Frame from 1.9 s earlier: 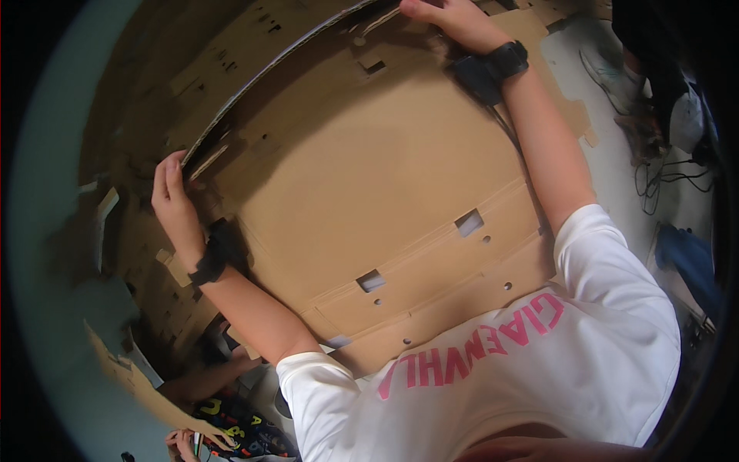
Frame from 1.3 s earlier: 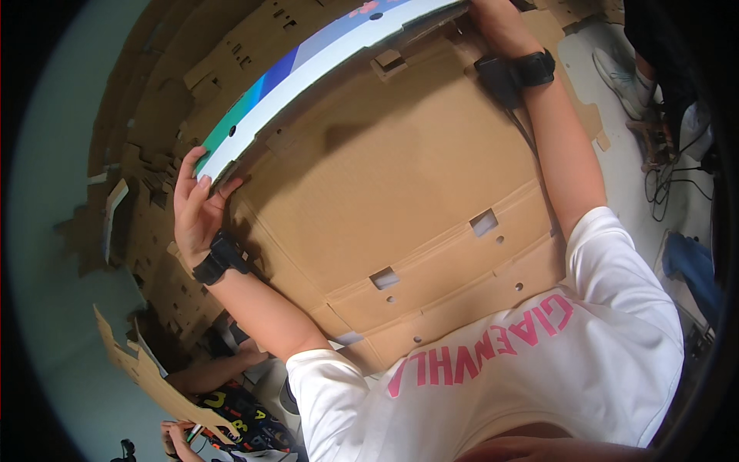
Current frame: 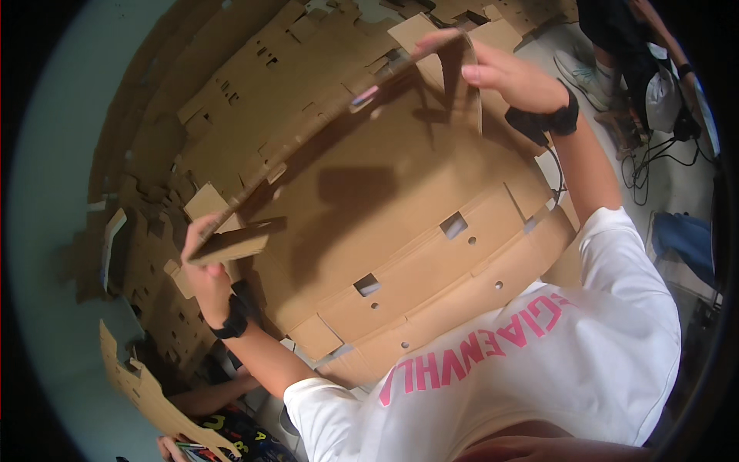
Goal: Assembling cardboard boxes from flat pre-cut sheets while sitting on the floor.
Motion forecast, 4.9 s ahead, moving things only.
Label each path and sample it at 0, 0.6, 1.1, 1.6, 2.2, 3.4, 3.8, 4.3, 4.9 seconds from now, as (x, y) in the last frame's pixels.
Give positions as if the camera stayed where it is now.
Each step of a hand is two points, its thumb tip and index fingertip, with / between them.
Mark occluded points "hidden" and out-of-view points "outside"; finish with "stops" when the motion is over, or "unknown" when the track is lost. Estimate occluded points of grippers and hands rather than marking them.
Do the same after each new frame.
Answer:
die-cut cardboard box sheet with printed side: (369, 191) (375, 200) (361, 195) (361, 195) (369, 186) (360, 187) (363, 191) (372, 176) (453, 24)
left hand: (214, 266)/(215, 221) (262, 270)/(243, 228) (204, 272)/(211, 234) (229, 256)/(225, 236) (227, 259)/(230, 243) (247, 315)/(242, 313) (244, 319)/(243, 320) (251, 305)/(250, 311) (309, 179)/(309, 172)
right hand: (461, 69)/(427, 48) (467, 107)/(433, 84) outside (462, 60)/(440, 54) (582, 108)/(573, 105) (528, 150)/(517, 156) (593, 201)/(562, 200) (509, 238)/(503, 219) (517, 58)/(498, 63)

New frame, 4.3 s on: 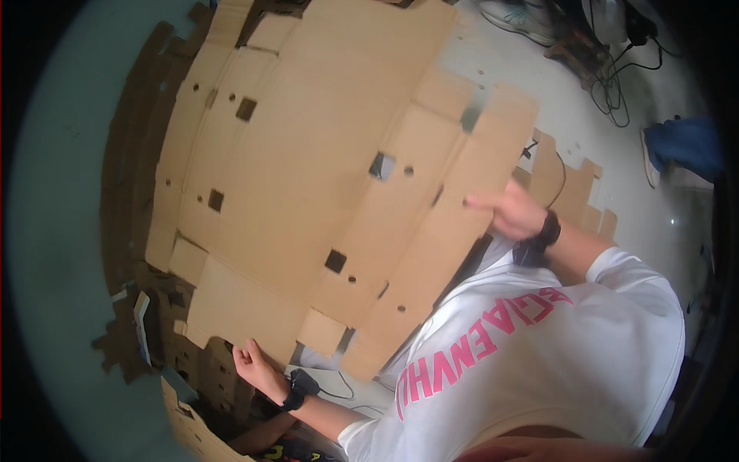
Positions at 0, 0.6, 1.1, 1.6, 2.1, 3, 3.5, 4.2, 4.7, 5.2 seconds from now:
die-cut cardboard box sheet with printed side: (291, 179) outside outside outside outside outside stops
die-cut cardboard box sheet with printed side: (246, 136) (246, 136) (246, 136) (246, 136) (246, 136) (246, 136) (239, 148) (239, 149) (237, 152) (237, 165)
left hand: (245, 333)/(247, 339) (252, 198)/(254, 189) (280, 209)/(284, 202) (291, 209)/(293, 204) (293, 210)/(295, 205) (203, 256)/(203, 258) (228, 248)/(230, 249) (279, 221)/(263, 208) (253, 227)/(235, 212) (287, 238)/(270, 212)
right hand: (472, 190)/(461, 169) outside/(413, 6) outside outside outside (307, 60)/(322, 56) (330, 82)/(338, 65) (333, 139)/(312, 133) (334, 133)/(292, 121) (331, 106)/(316, 93)

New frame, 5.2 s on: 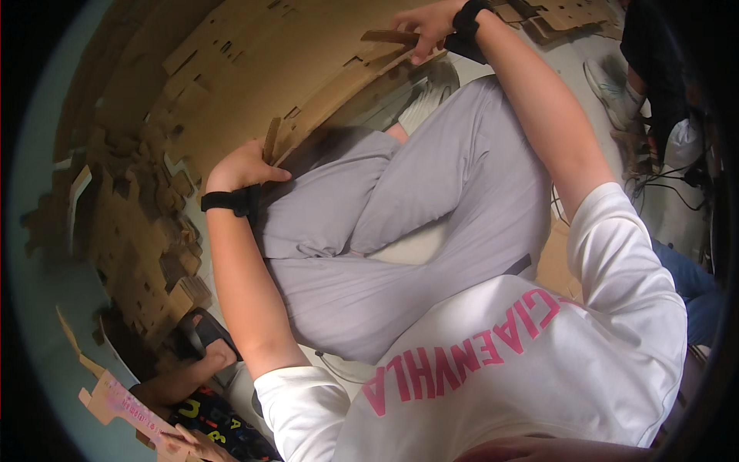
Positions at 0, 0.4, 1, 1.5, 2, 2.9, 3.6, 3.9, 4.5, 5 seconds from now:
die-cut cardboard box sheet with printed side: (275, 64) (274, 65) (274, 66) (276, 62) (271, 61) (288, 66) (280, 58) (278, 52) (294, 61) (294, 61)
left hand: (285, 176)/(275, 139) (263, 133)/(246, 131) (299, 135)/(290, 119) (302, 137)/(295, 123) (297, 135)/(295, 122) (262, 161)/(236, 154) (232, 122)/(218, 127) (230, 117)/(221, 124) (199, 187)/(208, 186) (192, 184)/(197, 179)
right hand: (415, 61)/(400, 43) (387, 37)/(399, 33) (405, 48)/(408, 41) (392, 46)/(364, 17) (384, 71)/(362, 65) (405, 61)/(392, 30) (372, 19)/(387, 22) (374, 9)/(390, 16) (430, 17)/(439, 18) (426, 31)/(432, 30)

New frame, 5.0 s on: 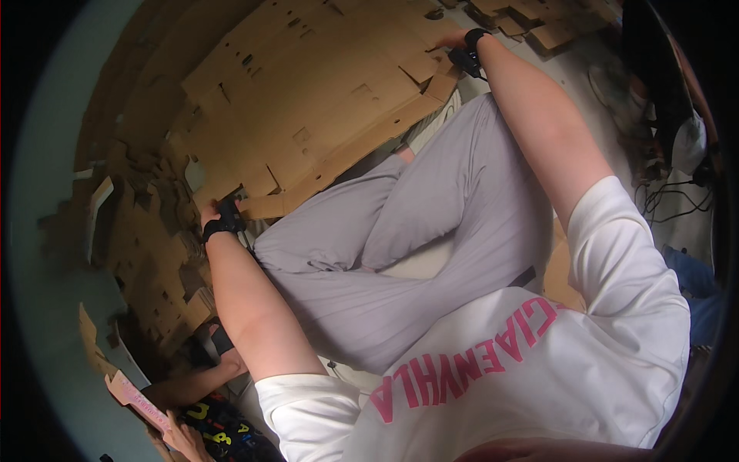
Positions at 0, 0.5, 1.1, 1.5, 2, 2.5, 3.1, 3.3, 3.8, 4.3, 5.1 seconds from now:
die-cut cardboard box sheet with printed side: (306, 79) (304, 74) (303, 70) (304, 70) (303, 70) (302, 65) (298, 65) (297, 65) (301, 65) stops
left hand: (212, 196)/(217, 191) (215, 173)/(221, 175) (251, 184)/(244, 180) (240, 172)/(229, 165) (246, 170)/(234, 162) (230, 146)/(228, 147) (233, 138)/(231, 135) (244, 143)/(236, 136) (249, 139)/(222, 131) (253, 133)/(236, 106) (253, 130)/(234, 108)
right hand: (430, 45)/(436, 43) (432, 49)/(436, 45) (426, 51)/(432, 50) (416, 34)/(418, 50) (403, 28)/(418, 34) (403, 25)/(415, 29) (396, 49)/(405, 35) (384, 45)/(385, 29) (382, 42)/(379, 18) (380, 43)/(352, 22) (375, 48)/(354, 21)

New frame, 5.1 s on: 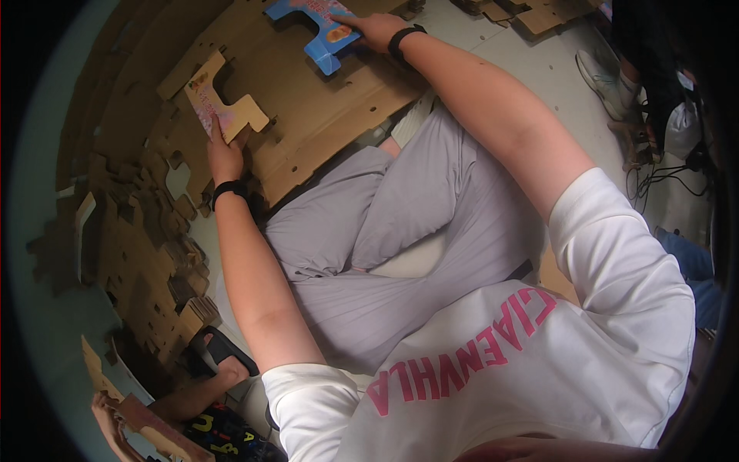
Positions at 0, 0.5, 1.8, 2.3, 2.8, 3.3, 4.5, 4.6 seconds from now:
die-cut cardboard box sheet with printed side: (283, 69) (282, 70) (284, 74) (284, 75) (280, 70) (250, 54) hidden outside
left hand: (234, 135)/(214, 114) (243, 131)/(215, 113) (247, 147)/(217, 113) (255, 139)/(217, 116) (213, 138)/(202, 139) (163, 180)/(179, 160) (136, 53)/(134, 42) (156, 63)/(149, 49)
right hand: (353, 43)/(331, 17) (354, 46)/(332, 16) (363, 53)/(336, 17) (354, 61)/(337, 16) (354, 22)/(372, 10) outside unknown

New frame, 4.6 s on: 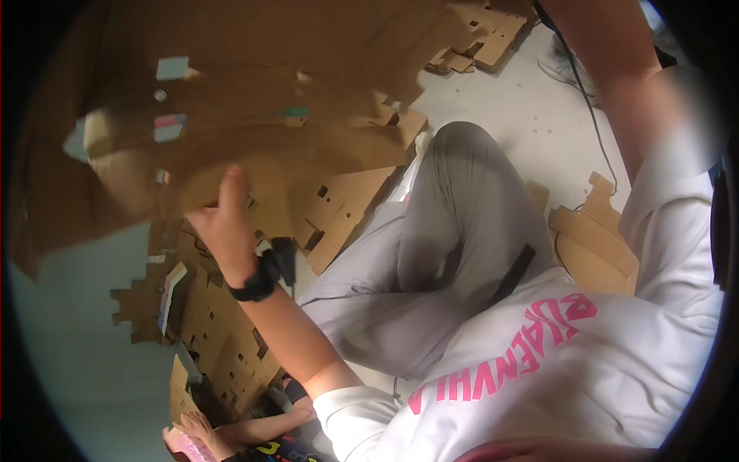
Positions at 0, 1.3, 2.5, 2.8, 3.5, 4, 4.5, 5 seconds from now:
die-cut cardboard box sheet with printed side: (248, 40) (431, 193) (409, 192) (410, 193) (399, 196) (399, 207) (420, 237) (420, 237)
left hand: (225, 171)/(216, 160) (377, 346)/(374, 343) (359, 331)/(350, 319) (361, 338)/(351, 327) (341, 313)/(320, 304) (372, 332)/(364, 316) (407, 364)/(410, 343) (398, 357)/(390, 343)
right hand: outside (447, 260)/(413, 244) (563, 213)/(541, 187) (561, 201)/(541, 183) (555, 159)/(545, 171) (559, 189)/(561, 132) (549, 184)/(553, 157) (550, 166)/(541, 176)

